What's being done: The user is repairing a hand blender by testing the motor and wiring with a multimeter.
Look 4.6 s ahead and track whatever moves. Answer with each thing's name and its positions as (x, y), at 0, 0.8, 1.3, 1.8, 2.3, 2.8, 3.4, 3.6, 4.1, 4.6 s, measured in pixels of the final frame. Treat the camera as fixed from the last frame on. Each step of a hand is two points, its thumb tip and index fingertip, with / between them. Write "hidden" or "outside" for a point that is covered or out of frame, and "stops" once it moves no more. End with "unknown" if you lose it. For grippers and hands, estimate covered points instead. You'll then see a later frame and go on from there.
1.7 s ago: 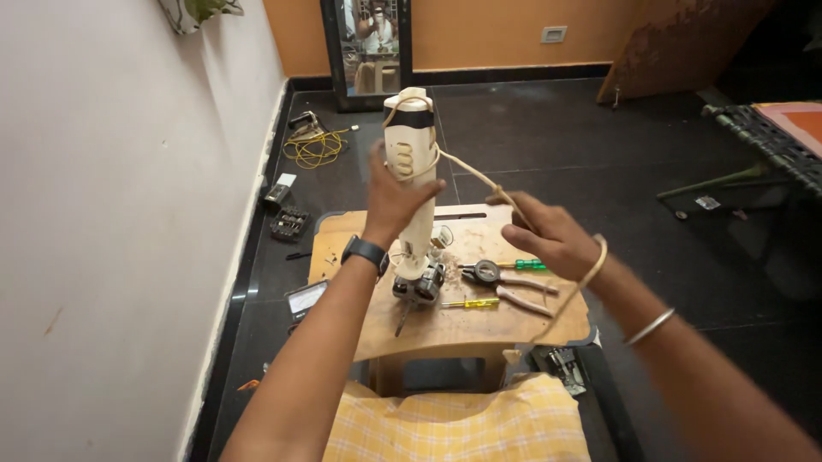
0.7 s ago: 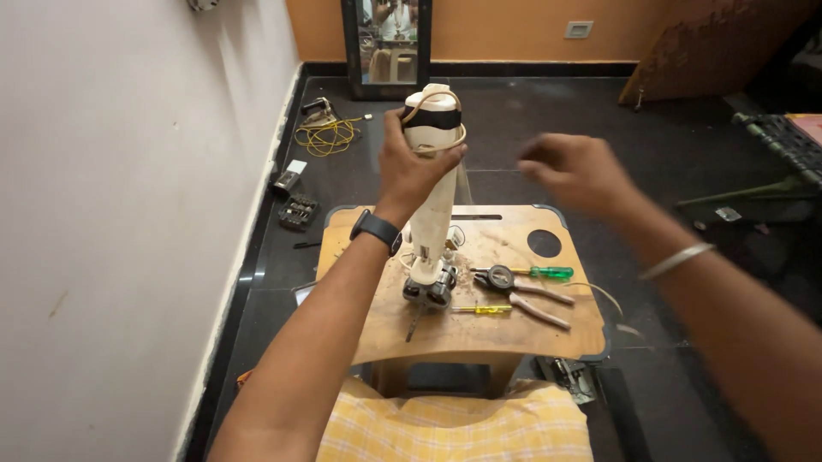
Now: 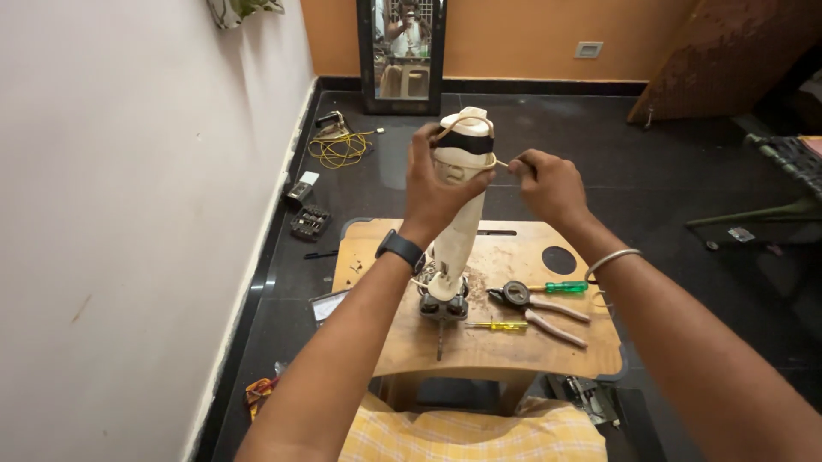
white hand blender with exposed motor: (456, 231) (457, 232) (461, 229) (463, 232) (480, 175) (480, 189) (485, 184) (488, 181) (488, 192) (482, 187)
beige power cord: (501, 163) (510, 154) (506, 159) (492, 169) (513, 149) (505, 171) (486, 166) (497, 164) (536, 180) (493, 171)
left hand: (492, 174)/(445, 126) (487, 175)/(452, 141) (497, 174)/(440, 117) (499, 163)/(451, 134) (481, 159)/(457, 142) (463, 152)/(456, 147) (478, 164)/(451, 129) (485, 162)/(463, 146) (478, 162)/(458, 142) (469, 150)/(453, 128)
right hand: (515, 164)/(513, 168) (531, 152)/(537, 159) (518, 162)/(523, 165) (500, 195)/(507, 198) (443, 148)/(442, 131) (505, 176)/(498, 167) (492, 138)/(478, 131) (451, 152)/(453, 128) (522, 180)/(517, 176) (540, 161)/(534, 153)

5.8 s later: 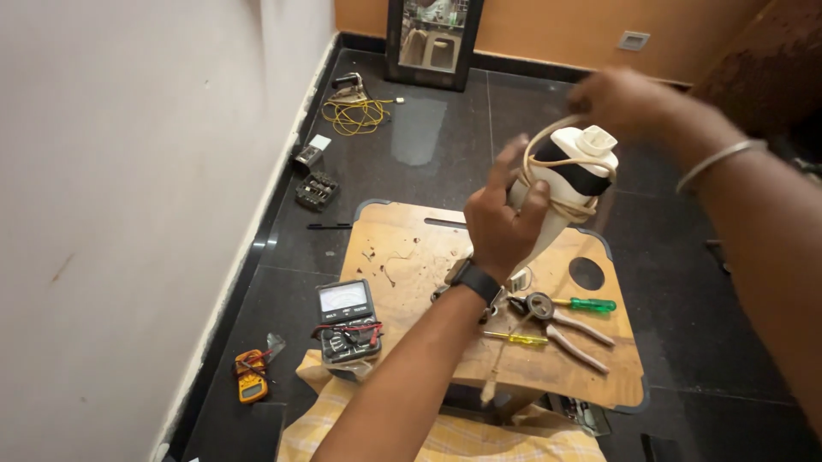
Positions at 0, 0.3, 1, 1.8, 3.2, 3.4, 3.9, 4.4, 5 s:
white hand blender with exposed motor: (550, 228) (540, 220) (528, 212) (558, 225) (528, 220) (532, 210) (563, 234) (596, 288) (592, 284)
beige power cord: (565, 203) (556, 194) (551, 186) (568, 203) (555, 193) (547, 186) (635, 189) (706, 283) (692, 270)
left hand: (543, 179)/(523, 137) (524, 167)/(522, 135) (513, 154)/(506, 129) (547, 188)/(534, 142) (511, 170)/(498, 144) (505, 159)/(492, 127) (514, 278)/(504, 268) (510, 275)/(517, 273) (527, 283)/(525, 276)
right hand: (568, 130)/(572, 112) (550, 213)/(550, 197) (599, 283)/(595, 295) (509, 135)/(522, 111) (526, 155)/(530, 164) (556, 206)/(546, 177) (602, 194)/(620, 184) (671, 280)/(689, 260) (669, 278)/(663, 257)

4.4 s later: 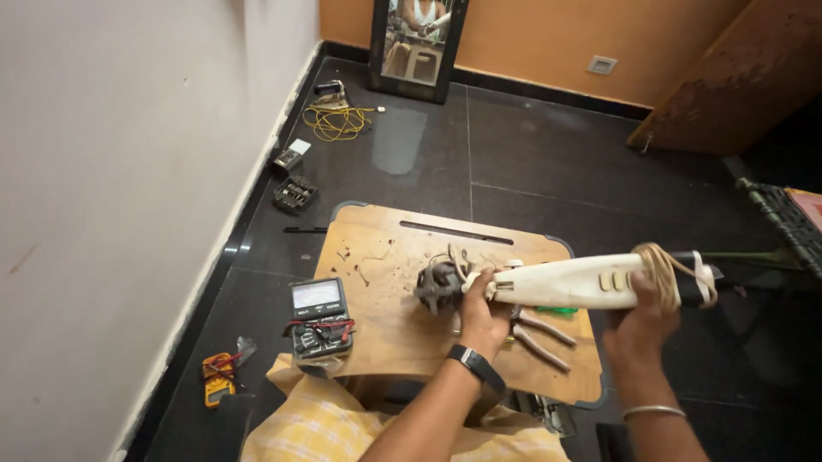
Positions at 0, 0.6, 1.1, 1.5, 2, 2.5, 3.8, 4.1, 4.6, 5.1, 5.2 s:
white hand blender with exposed motor: (565, 282) (562, 279) (558, 295) (531, 272) (529, 274) (524, 277) (530, 273) (533, 271) stops
beige power cord: (659, 275) (649, 265) (632, 269) (586, 234) (579, 242) (572, 245) (579, 239) stops
black analog multimeter: (321, 317) (321, 317) (321, 317) (321, 317) (321, 317) (321, 317) (321, 317) (321, 317) (317, 325) (356, 211) (380, 206)
red test probe with lead: (335, 323) (335, 323) (335, 323) (335, 323) (335, 323) (335, 323) (335, 323) (335, 323) (330, 333) (407, 196) (434, 175)
left hand: (487, 271)/(494, 269) (503, 279)/(501, 272) (556, 340)/(559, 345) (440, 287)/(415, 291) (459, 293)/(412, 287) (454, 298)/(411, 290) (460, 367)/(430, 323) (291, 294)/(290, 278) (310, 294)/(302, 306) (309, 192)/(311, 196) (321, 188)/(336, 201)
right hand: (629, 272)/(646, 255) (629, 272)/(625, 254) (619, 276)/(615, 263) (581, 238)/(568, 233) (599, 256)/(564, 241) (583, 250)/(564, 235) (474, 305)/(479, 293) (482, 305)/(479, 285) (351, 359)/(353, 352) (359, 316)/(400, 269) (340, 306)/(383, 250)

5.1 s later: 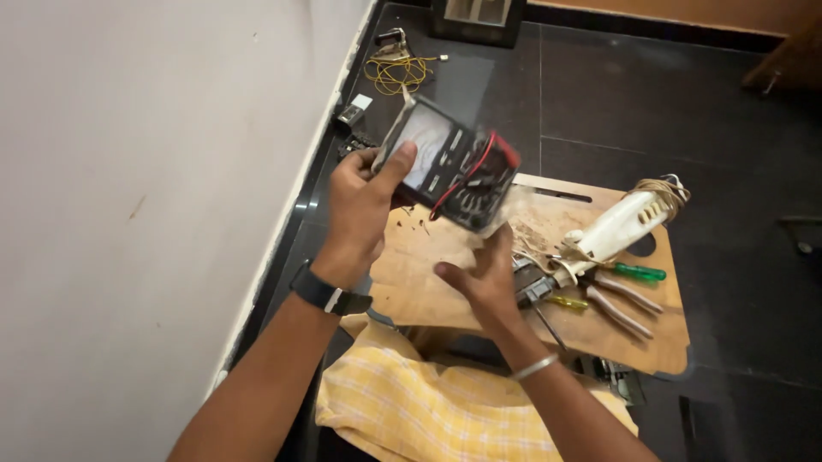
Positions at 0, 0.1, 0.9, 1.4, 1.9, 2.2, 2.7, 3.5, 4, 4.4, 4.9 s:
black analog multimeter: (446, 164) (470, 159) (415, 175) (395, 236) (420, 261) (430, 260) stops
red test probe with lead: (495, 149) (524, 127) (680, 236) (750, 285) (784, 276) (608, 259) (523, 220) (574, 246) (650, 230) (664, 223) (651, 221)
black test probe with lead: hidden hidden (617, 203) outside (745, 258) (588, 246) (511, 264) (487, 233) (516, 223) (611, 217) (607, 221)
left hand: (405, 147)/(402, 151) (419, 142)/(426, 155) (388, 144)/(371, 157) (379, 199)/(371, 211) (412, 231)/(405, 231) (446, 229)/(432, 213) (517, 247)/(526, 257) (506, 233)/(497, 217) (525, 227)/(534, 223) (637, 231)/(624, 219) (633, 224)/(622, 217)
right hand: (443, 262)/(478, 221) (427, 252)/(463, 203) (630, 206)/(617, 224) outside/(812, 262) (760, 262)/(722, 266) (593, 263)/(570, 262) (510, 285)/(513, 281) (562, 246)/(571, 238) (624, 225)/(622, 221) (642, 217)/(643, 217) (653, 208)/(633, 215)

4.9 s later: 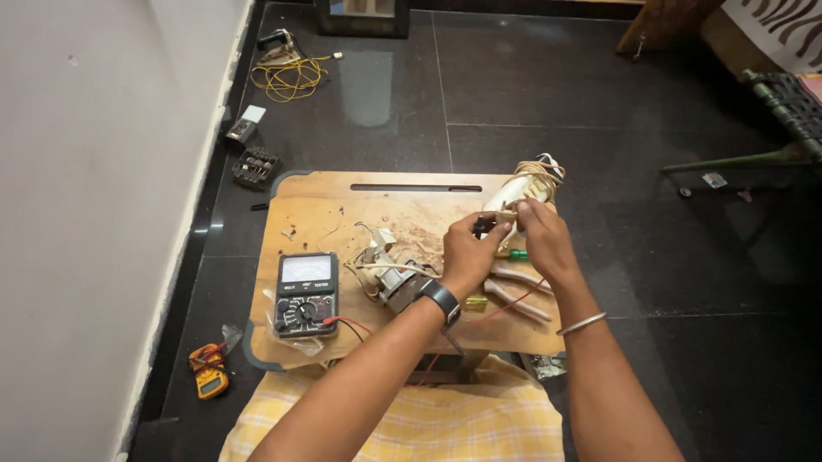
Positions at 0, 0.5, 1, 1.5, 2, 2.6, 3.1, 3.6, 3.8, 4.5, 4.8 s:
black test probe with lead: (484, 225) (484, 225) (483, 223) (322, 220) (328, 218) (342, 228) (350, 245) (348, 243) (349, 244) (356, 241) (346, 245)
left hand: (507, 224)/(499, 217) (507, 225)/(499, 214) (507, 225)/(498, 219) (330, 214)/(335, 229) (330, 229)/(329, 224) (353, 227)/(353, 212) (357, 254)/(354, 251) (351, 249)/(353, 247) (351, 250)/(353, 247) (353, 246)/(353, 246) (345, 251)/(348, 249)
right hand: (527, 203)/(514, 211) (526, 206)/(513, 209) (516, 204)/(512, 208) (533, 200)/(528, 209) (532, 198)/(525, 214) (517, 199)/(514, 211) (514, 198)/(514, 209) stops

